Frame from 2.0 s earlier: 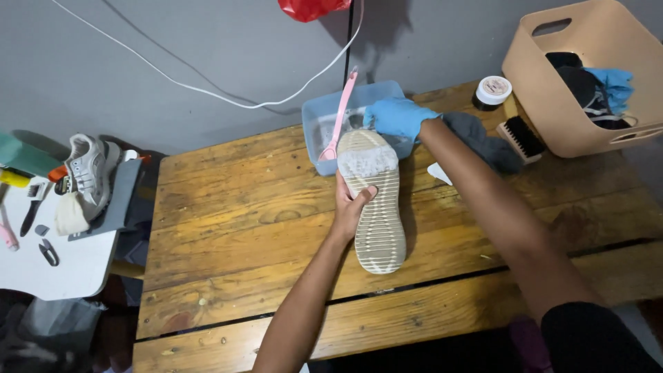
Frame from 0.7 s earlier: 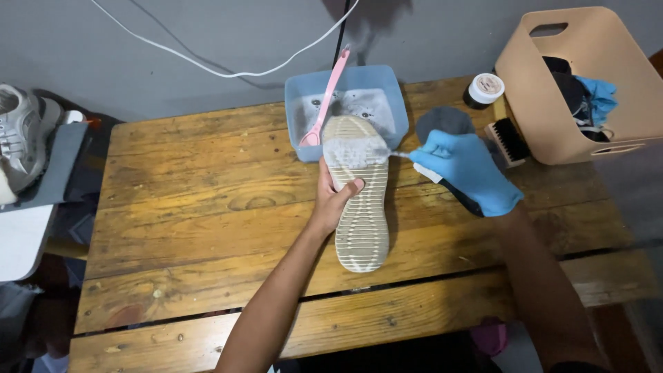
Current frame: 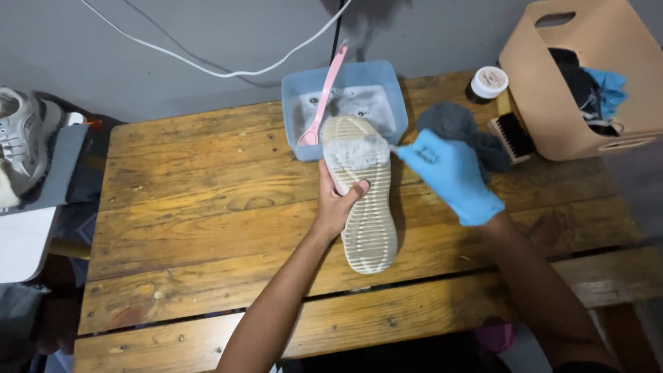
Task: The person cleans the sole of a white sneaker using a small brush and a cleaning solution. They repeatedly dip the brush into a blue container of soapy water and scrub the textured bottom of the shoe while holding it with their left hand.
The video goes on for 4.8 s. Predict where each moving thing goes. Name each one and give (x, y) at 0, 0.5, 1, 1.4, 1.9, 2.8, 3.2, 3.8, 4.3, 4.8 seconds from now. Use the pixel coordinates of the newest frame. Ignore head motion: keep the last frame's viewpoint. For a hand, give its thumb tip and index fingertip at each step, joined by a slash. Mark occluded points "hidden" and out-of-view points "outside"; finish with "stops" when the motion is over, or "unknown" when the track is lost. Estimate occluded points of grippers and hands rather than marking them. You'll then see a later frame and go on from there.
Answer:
small thin scrubbing brush: (392, 147) (399, 153) (407, 160) (402, 154) (398, 160) (372, 148) (371, 146) (399, 150) (399, 143) (367, 143)
right hand: (401, 155)/(418, 162) (410, 160)/(422, 160) (416, 166)/(427, 162) (411, 159)/(419, 159) (402, 160)/(410, 159) (385, 152)/(396, 149) (382, 148)/(391, 143) (413, 148)/(421, 148) (408, 143)/(422, 141) (375, 148)/(384, 137)

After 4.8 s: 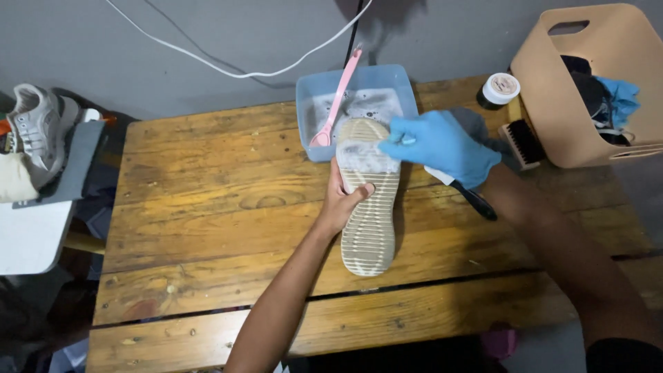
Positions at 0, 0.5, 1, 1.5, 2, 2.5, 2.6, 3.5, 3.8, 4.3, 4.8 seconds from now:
small thin scrubbing brush: (379, 145) (393, 152) (376, 152) (405, 161) (405, 161) (381, 147) (381, 157) (409, 150) (410, 150) (398, 155) (408, 139)
right hand: (387, 149)/(396, 139) (396, 152)/(410, 148) (375, 153)/(392, 147) (413, 160)/(429, 162) (414, 154)/(438, 162) (391, 147)/(406, 145) (389, 156)/(401, 151) (423, 152)/(434, 147) (423, 153)/(437, 149) (407, 161)/(420, 157) (423, 145)/(434, 144)

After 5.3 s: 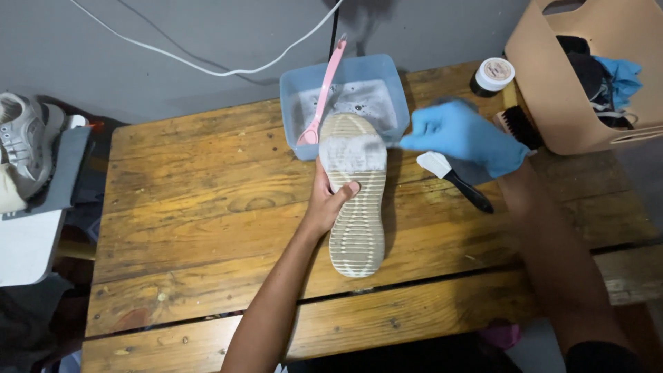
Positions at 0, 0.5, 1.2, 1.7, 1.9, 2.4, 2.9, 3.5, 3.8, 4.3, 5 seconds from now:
small thin scrubbing brush: (394, 144) (390, 153) (356, 98) (411, 107) (410, 112) (396, 138) (387, 152) (374, 154) (383, 150) (396, 141) (399, 153)
left hand: (357, 185)/(339, 148) (357, 186)/(338, 148) (358, 184)/(340, 147) (359, 185)/(343, 152) (358, 185)/(343, 153) (358, 185)/(342, 150) (357, 185)/(341, 152) (373, 190)/(349, 158) (367, 188)/(348, 155) (351, 182)/(334, 149) (355, 182)/(335, 149)
right hand: (405, 148)/(421, 147) (403, 154)/(415, 153) (367, 106)/(371, 109) (431, 104)/(440, 108) (424, 110)/(437, 113) (409, 135)/(405, 138) (391, 155)/(392, 163) (388, 154)/(397, 165) (390, 147)/(393, 155) (411, 145)/(408, 146) (410, 139)/(410, 148)

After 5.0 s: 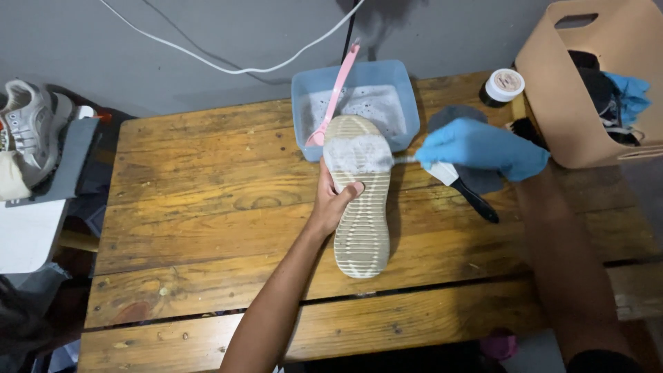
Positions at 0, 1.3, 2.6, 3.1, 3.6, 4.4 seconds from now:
small thin scrubbing brush: (408, 159) (388, 167) (385, 161) (380, 166) (386, 157) (378, 174)
left hand: (363, 186)/(345, 152) (364, 186)/(346, 151) (375, 198)/(355, 159) (374, 196)/(355, 159) (320, 162)/(352, 146) (329, 158)/(355, 165)
right hand: (420, 145)/(420, 154) (399, 170)/(397, 182) (394, 160)/(410, 163) (389, 170)/(404, 164) (393, 156)/(408, 156) (386, 171)/(407, 166)

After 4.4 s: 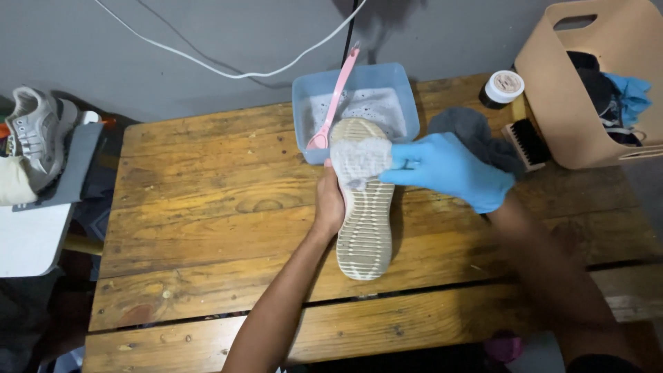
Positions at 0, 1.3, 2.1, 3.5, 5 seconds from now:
small thin scrubbing brush: (378, 176) (392, 104) (411, 172) stops
right hand: (386, 173)/(407, 168) (400, 100)/(409, 103) (425, 178)/(433, 176) stops

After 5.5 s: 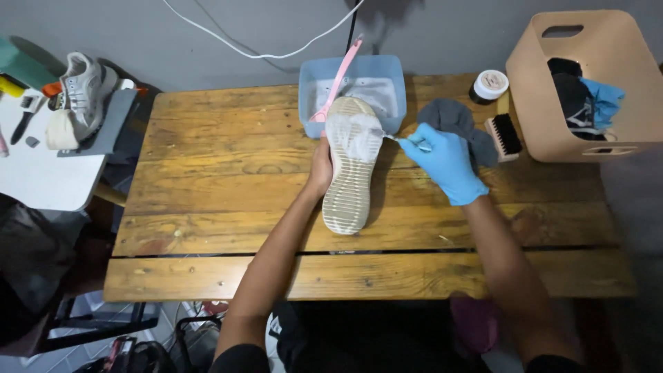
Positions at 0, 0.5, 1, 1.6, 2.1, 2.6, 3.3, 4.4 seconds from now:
small thin scrubbing brush: (396, 139) (389, 150) (392, 158) (383, 137) (367, 138) (375, 150) (388, 138) (376, 140)
left hand: (326, 133)/(343, 135) (327, 134)/(342, 136) (327, 136)/(346, 139) (332, 136)/(354, 144) (330, 136)/(355, 144) (329, 130)/(354, 135) (330, 127)/(360, 138) (330, 136)/(350, 142)
right hand: (403, 146)/(414, 145) (396, 154)/(404, 152) (401, 162)/(409, 156) (387, 138)/(396, 136) (372, 134)/(387, 137) (377, 150)/(391, 150) (393, 155)/(404, 153) (376, 143)/(390, 137)

